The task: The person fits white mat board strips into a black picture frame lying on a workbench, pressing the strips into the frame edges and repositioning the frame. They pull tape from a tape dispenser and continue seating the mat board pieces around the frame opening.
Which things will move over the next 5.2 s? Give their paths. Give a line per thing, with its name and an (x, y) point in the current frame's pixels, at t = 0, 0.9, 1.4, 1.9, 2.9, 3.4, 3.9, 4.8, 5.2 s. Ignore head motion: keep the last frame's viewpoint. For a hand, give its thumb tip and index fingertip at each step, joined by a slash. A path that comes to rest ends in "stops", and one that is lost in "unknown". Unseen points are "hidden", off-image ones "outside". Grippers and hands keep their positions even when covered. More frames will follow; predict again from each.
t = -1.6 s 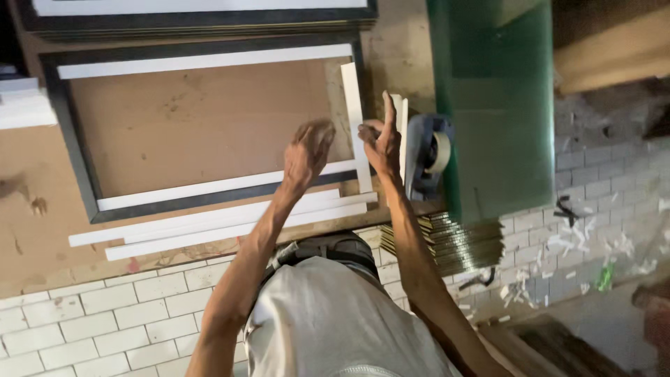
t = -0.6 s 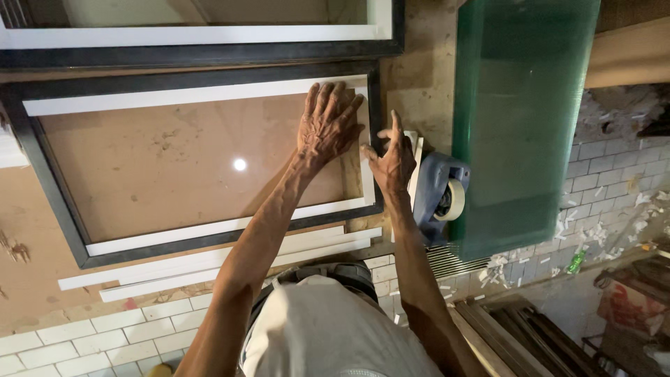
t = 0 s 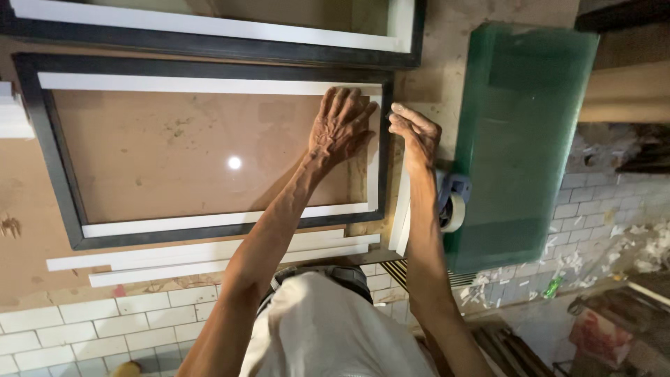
left hand: (372, 136)/(374, 102) (375, 136)/(376, 102) (375, 136)/(377, 98) (375, 136)/(376, 99) (377, 133)/(372, 93) (379, 131)/(374, 91) (380, 132)/(375, 96) (379, 134)/(376, 83) (377, 136)/(374, 81)
right hand: (395, 122)/(398, 107) (388, 94)/(392, 74) (377, 93)/(383, 72) (375, 90)/(380, 72) (385, 93)/(383, 68) (401, 86)/(408, 70) (380, 83)/(380, 82) (396, 98)/(395, 86) (388, 119)/(394, 106)

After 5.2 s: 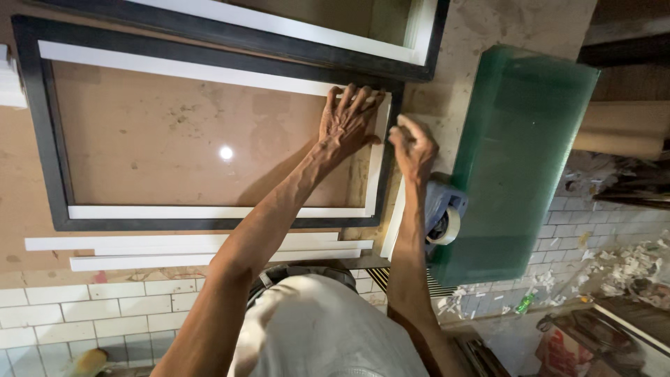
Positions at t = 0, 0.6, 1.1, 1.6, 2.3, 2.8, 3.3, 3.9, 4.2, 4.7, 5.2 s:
left hand: (378, 145)/(382, 91) (375, 144)/(374, 80) (371, 136)/(372, 94) (370, 144)/(379, 87) (337, 176)/(343, 148) (340, 210)/(347, 187) (354, 212)/(367, 199) (348, 215)/(360, 202) (347, 213)/(360, 200) (346, 207)/(359, 192) (350, 200)/(369, 198)
right hand: (391, 130)/(399, 117) (354, 232)/(367, 211) (351, 229)/(364, 209) (351, 233)/(364, 205) (346, 232)/(365, 210) (409, 283)/(413, 273) (415, 255)/(419, 243) (412, 252)/(416, 244) (406, 263)/(405, 259) (414, 270)/(422, 269) (369, 240)/(374, 228)

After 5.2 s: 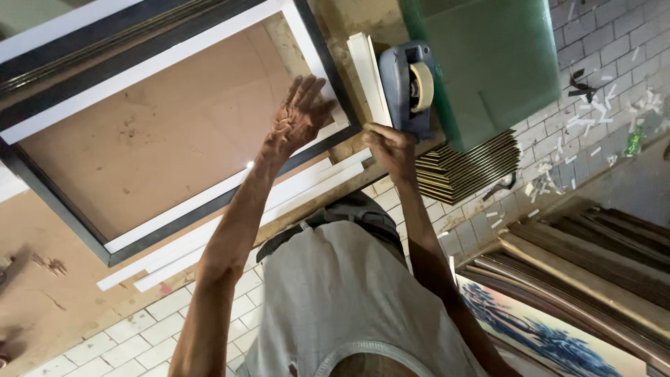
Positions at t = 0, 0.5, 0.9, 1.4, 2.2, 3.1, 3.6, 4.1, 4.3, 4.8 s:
left hand: (328, 112)/(340, 96) (288, 138)/(314, 89) (281, 123)/(301, 72) (333, 126)/(345, 103) (287, 100)/(314, 73) (341, 127)/(353, 112) (340, 126)/(349, 121) (346, 122)/(345, 115) (349, 123)/(342, 109) (352, 132)/(341, 113)
right hand: (369, 138)/(369, 126) (350, 138)/(374, 95) (349, 136)/(367, 103) (358, 132)/(375, 96) (365, 128)/(378, 93) (354, 125)/(369, 107) (377, 153)/(385, 131) (390, 166)/(397, 144) (437, 146)/(443, 134) (428, 129)/(424, 125)

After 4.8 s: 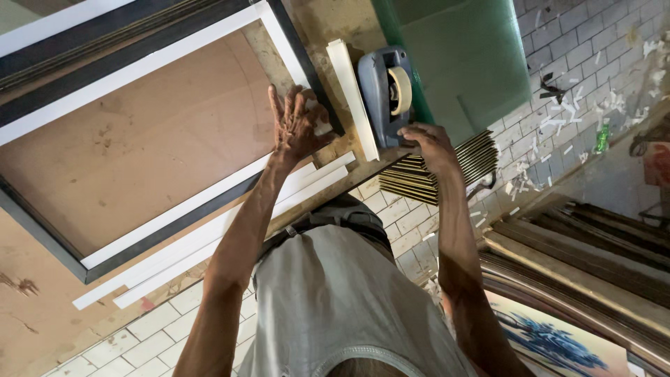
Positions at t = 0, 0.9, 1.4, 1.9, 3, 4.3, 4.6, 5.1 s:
left hand: (334, 138)/(323, 119) (336, 136)/(323, 119) (337, 115)/(329, 105) (320, 94)/(320, 95) (282, 33)/(279, 5) (298, 34)/outside (292, 34)/outside (295, 35)/outside
right hand: (408, 132)/(404, 129) (407, 147)/(411, 142) (373, 142)/(370, 128) (347, 97)/(337, 59) outside outside (342, 16)/outside (342, 21)/(339, 6)

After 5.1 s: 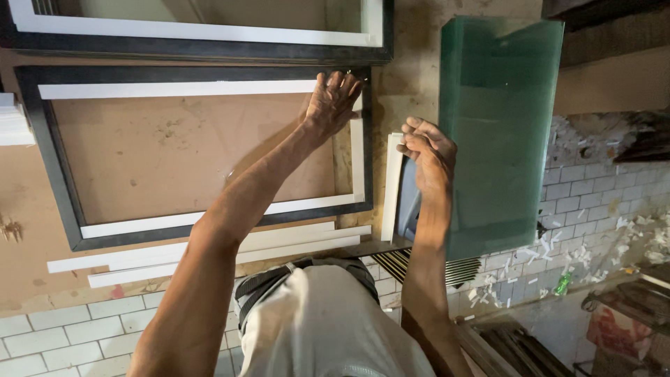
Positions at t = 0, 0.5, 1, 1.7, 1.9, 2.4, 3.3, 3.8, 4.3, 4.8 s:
short white mat board strip: (392, 187) (392, 187) (392, 187) (392, 187) (392, 187) (392, 187) (392, 187) (392, 187) (379, 197) (119, 170)
small piece of clear tape: hidden hidden hidden hidden (422, 240) (365, 233) (223, 216) outside (17, 219) (69, 188)
left hand: (360, 116)/(362, 78) (362, 116)/(366, 80) (345, 136)/(350, 105) (255, 276)/(257, 256) (252, 263)/(250, 234) (303, 282)/(305, 257) (167, 294)/(162, 292) (44, 258)/(32, 255) (175, 258)/(152, 231) (135, 230)/(59, 194)
right hand: (409, 137)/(411, 123) (441, 191)/(444, 179) (456, 253)/(462, 242) (426, 237)/(426, 226) (420, 247)/(422, 235) (408, 249)/(412, 243) (244, 258)/(248, 226) (383, 233)/(402, 235) (363, 246)/(362, 250) (177, 235)/(180, 217)

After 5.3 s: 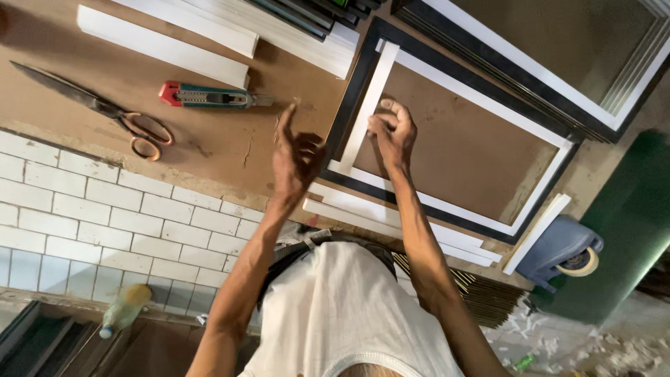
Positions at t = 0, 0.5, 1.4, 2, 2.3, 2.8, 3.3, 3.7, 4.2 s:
short white mat board strip: (368, 108) (358, 110) (355, 112) (358, 107) (355, 106) (347, 113) stops
small piece of clear tape: (296, 101) (314, 83) (332, 62) (304, 94) hidden hidden hidden hidden hidden
left hand: (327, 148)/(294, 109) (333, 133)/(307, 87) (337, 114)/(327, 66) (335, 166)/(353, 110) (353, 121)/(357, 86) (381, 44)/(384, 41) (379, 35)/(383, 30) (375, 36)/(380, 34) (375, 44)/(382, 33)
right hand: (371, 117)/(381, 104) (369, 101)/(388, 78) (357, 96)/(383, 66) (363, 100)/(382, 66) (360, 98)/(380, 65) (354, 96)/(376, 64) (348, 94)/(372, 60) (347, 92)/(371, 60) (346, 88)/(373, 60)

